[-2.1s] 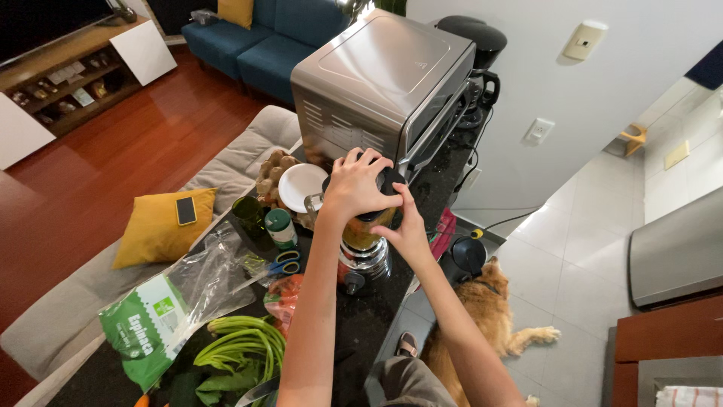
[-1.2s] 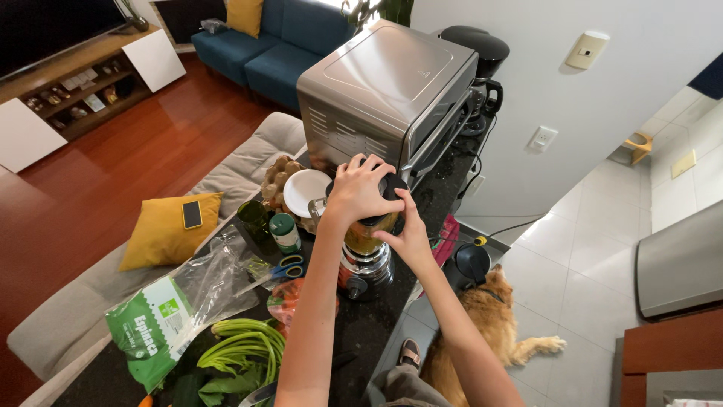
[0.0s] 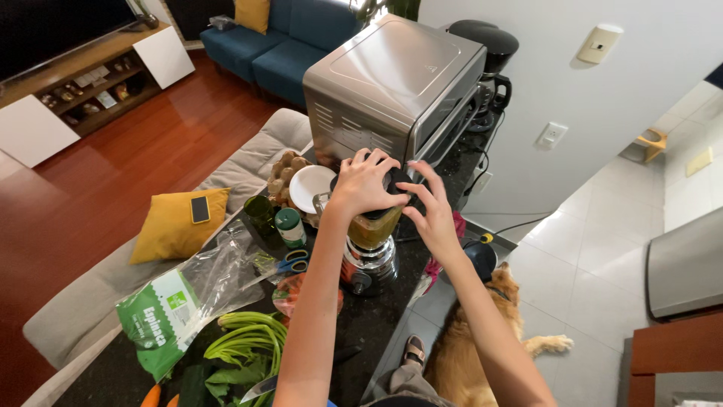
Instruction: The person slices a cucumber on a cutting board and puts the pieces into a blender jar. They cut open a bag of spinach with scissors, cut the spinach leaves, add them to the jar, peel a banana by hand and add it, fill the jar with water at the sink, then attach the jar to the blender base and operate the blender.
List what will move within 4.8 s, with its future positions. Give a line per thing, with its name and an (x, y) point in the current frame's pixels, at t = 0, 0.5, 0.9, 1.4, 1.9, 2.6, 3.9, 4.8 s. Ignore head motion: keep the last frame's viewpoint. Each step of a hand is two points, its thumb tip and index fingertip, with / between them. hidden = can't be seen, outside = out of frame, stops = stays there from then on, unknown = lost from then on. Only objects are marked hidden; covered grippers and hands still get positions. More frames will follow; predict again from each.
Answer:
left hand: (403, 201)/(396, 166) (402, 196)/(394, 155) (409, 183)/(396, 161) (409, 180)/(396, 158) (411, 184)/(398, 160) (404, 177)/(396, 159) outside (153, 383)/(139, 376)
right hand: (400, 211)/(402, 185) (389, 210)/(396, 181) (394, 203)/(401, 180) (395, 196)/(404, 174) (397, 201)/(404, 183) (398, 205)/(404, 185) (395, 204)/(401, 186) (404, 203)/(409, 185)

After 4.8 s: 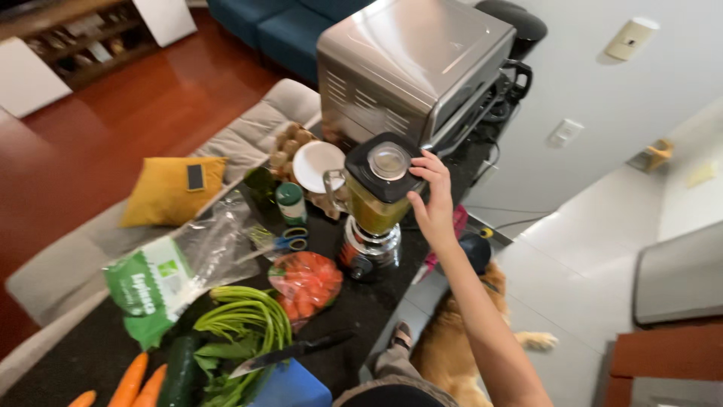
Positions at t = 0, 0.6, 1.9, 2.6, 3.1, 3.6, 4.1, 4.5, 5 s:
left hand: (130, 357)/(116, 348) (370, 163)/(374, 140) (410, 196)/(409, 154) stops
right hand: (406, 191)/(414, 172) (399, 196)/(406, 176) (368, 228)/(421, 184) (358, 226)/(398, 197) (360, 227)/(400, 196) (360, 227)/(402, 193) (359, 228)/(400, 193) (359, 229)/(402, 192) (393, 223)/(421, 180)

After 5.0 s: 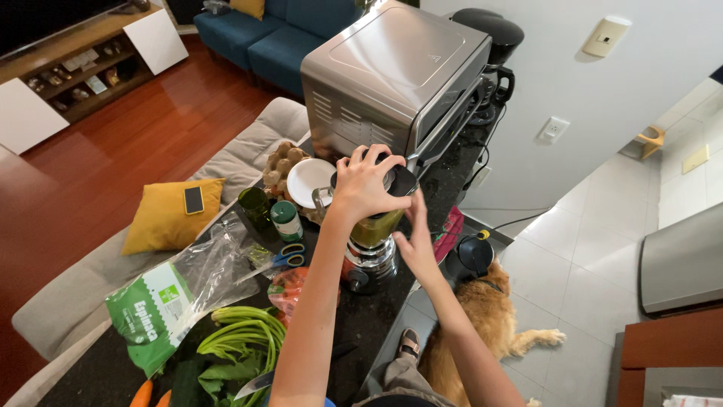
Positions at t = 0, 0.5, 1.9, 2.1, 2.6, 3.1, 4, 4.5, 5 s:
left hand: (403, 203)/(400, 167) (402, 204)/(400, 167) (401, 208)/(374, 141) (400, 205)/(376, 142) (398, 209)/(378, 145) (397, 214)/(390, 152) (402, 208)/(395, 158) stops
right hand: (390, 231)/(415, 187) (406, 200)/(408, 179) (385, 187)/(386, 168) (384, 192)/(383, 169) (401, 188)/(381, 171) (400, 188)/(384, 173) stops

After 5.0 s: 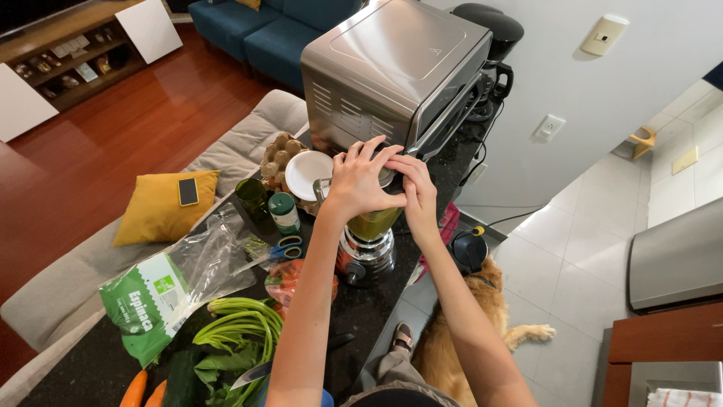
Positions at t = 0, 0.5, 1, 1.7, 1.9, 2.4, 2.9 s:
right hand: (405, 177)/(390, 165) (405, 178)/(390, 164) (406, 178)/(389, 165) (407, 181)/(405, 166) (388, 244)/(392, 238) (361, 286)/(354, 278) (360, 293)/(351, 287)

